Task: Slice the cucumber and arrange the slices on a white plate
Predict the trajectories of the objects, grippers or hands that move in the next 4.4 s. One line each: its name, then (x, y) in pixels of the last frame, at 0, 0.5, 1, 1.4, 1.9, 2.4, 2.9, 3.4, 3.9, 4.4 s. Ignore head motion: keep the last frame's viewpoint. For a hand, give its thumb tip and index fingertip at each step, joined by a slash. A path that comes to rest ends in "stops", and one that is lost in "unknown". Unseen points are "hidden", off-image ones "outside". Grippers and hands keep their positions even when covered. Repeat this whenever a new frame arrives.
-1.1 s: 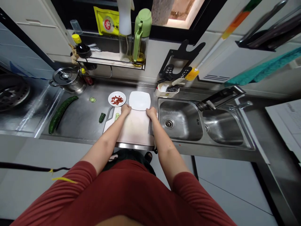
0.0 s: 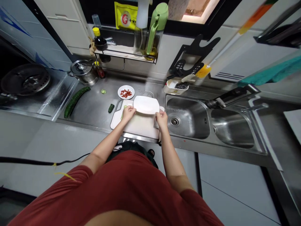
white rectangular plate: (146, 105) (141, 115) (140, 117) stops
thin cucumber slice: hidden (122, 119) (122, 119) (122, 119) (122, 119) (122, 119) (122, 119) (124, 118) (137, 117) (139, 116)
left hand: (135, 109)/(134, 110) (130, 121)/(129, 121) (130, 124)/(128, 123) (130, 125)/(128, 124) (129, 123)/(127, 125) (121, 119)/(119, 118) (122, 119)/(120, 119) (125, 117)/(123, 116) (137, 114)/(135, 112) (136, 111)/(136, 111)
right hand: (156, 113)/(157, 113) (150, 124)/(152, 125) (148, 127)/(150, 128) (148, 128)/(149, 128) (148, 128)/(150, 128) (150, 128)/(151, 128) (150, 129)/(151, 129) (150, 127)/(150, 128) (140, 115)/(140, 112) (142, 113)/(141, 114)

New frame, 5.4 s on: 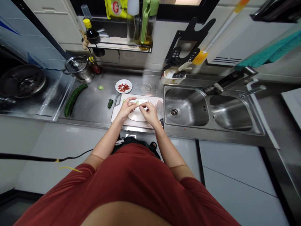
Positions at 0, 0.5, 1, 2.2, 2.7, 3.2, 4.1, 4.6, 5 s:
left hand: (138, 105)/(136, 99) (139, 106)/(138, 101) (138, 106)/(139, 102) (139, 103)/(140, 100) (139, 103)/(140, 100) (137, 103)/(137, 100) (124, 113)/(121, 112) (123, 112)/(121, 112) (128, 106)/(125, 106)
right hand: (140, 107)/(139, 107) (141, 107)/(140, 108) (141, 106)/(141, 107) (141, 105)/(141, 105) (141, 105)/(141, 104) (142, 107)/(141, 105) (144, 113)/(143, 111) (145, 114)/(144, 113) (144, 111)/(142, 110)

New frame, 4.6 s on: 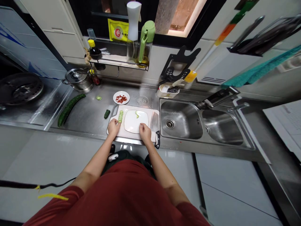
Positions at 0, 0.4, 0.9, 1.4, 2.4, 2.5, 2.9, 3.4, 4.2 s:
thin cucumber slice: (119, 121) (124, 117) (133, 116) (133, 115) (134, 112) (134, 112) (134, 113) (136, 115) (137, 115)
left hand: (119, 123)/(118, 122) (125, 118)/(121, 117) (133, 116)/(131, 114) (132, 111)/(136, 113) (136, 116)/(135, 109) (136, 116)/(135, 109) (136, 116)/(135, 110) (137, 118)/(135, 114) (135, 115)/(136, 114)
right hand: (141, 126)/(140, 124) (140, 123)/(139, 121) (134, 115)/(133, 114) (136, 113)/(135, 113) (137, 115)/(137, 116) (137, 115)/(137, 116) (137, 115)/(137, 117) (138, 117)/(138, 118) (140, 114)/(139, 114)

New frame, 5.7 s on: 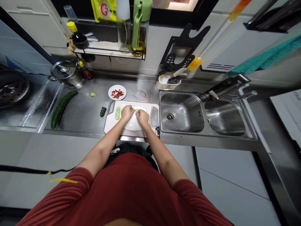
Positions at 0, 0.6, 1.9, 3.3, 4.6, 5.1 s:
thin cucumber slice: (117, 117) (117, 117) (117, 117) (117, 117) (126, 111) (133, 116)
left hand: (134, 110)/(133, 110) (134, 110)/(133, 110) (132, 113)/(133, 112) (118, 118)/(114, 117) (125, 111)/(125, 107) (134, 117)/(133, 113)
right hand: (137, 113)/(138, 113) (137, 113)/(137, 113) (138, 113)/(138, 112) (141, 123)/(139, 121) (141, 117)/(140, 115) (135, 116)/(135, 115)

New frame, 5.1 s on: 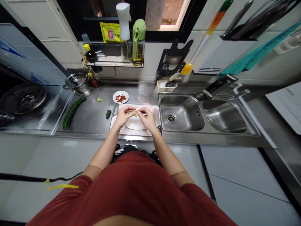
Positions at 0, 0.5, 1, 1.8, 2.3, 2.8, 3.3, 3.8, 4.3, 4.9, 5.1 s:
thin cucumber slice: (136, 112) (138, 112) (140, 113) (140, 115) (141, 118) (143, 120) stops
left hand: (137, 112)/(135, 110) (137, 110)/(138, 111) (139, 113)/(140, 111) (143, 118)/(142, 112) (142, 120)/(142, 115) (141, 120)/(143, 116) (142, 120)/(143, 118) (143, 119)/(143, 117) (143, 117)/(143, 115) stops
right hand: (138, 112)/(137, 112) (141, 112)/(140, 113) (141, 114)/(140, 115) (144, 118)/(143, 119) (144, 121)/(144, 121) (146, 122)/(145, 122) (146, 122)/(145, 122) (145, 122)/(145, 122) (146, 119)/(145, 120) (147, 119)/(149, 117) (147, 119)/(149, 117)

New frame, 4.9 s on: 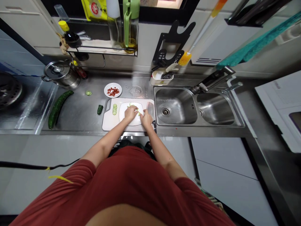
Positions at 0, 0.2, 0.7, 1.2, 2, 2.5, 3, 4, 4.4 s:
thin cucumber slice: (114, 113) (114, 113) (114, 113) (114, 113) (114, 113) (114, 113) (114, 113) (114, 111) (125, 105)
left hand: (138, 111)/(138, 109) (138, 111)/(138, 109) (138, 111)/(138, 109) (138, 111)/(138, 109) (133, 116)/(135, 115) (126, 117)/(127, 115) (112, 115)/(111, 113) (114, 110)/(113, 110) (124, 105)/(121, 104)
right hand: (141, 114)/(144, 111) (141, 114)/(144, 111) (141, 114)/(144, 111) (141, 114)/(144, 111) (142, 116)/(143, 115) (141, 119)/(141, 118) (144, 121)/(144, 119) (144, 121)/(144, 120) (138, 112)/(138, 112)

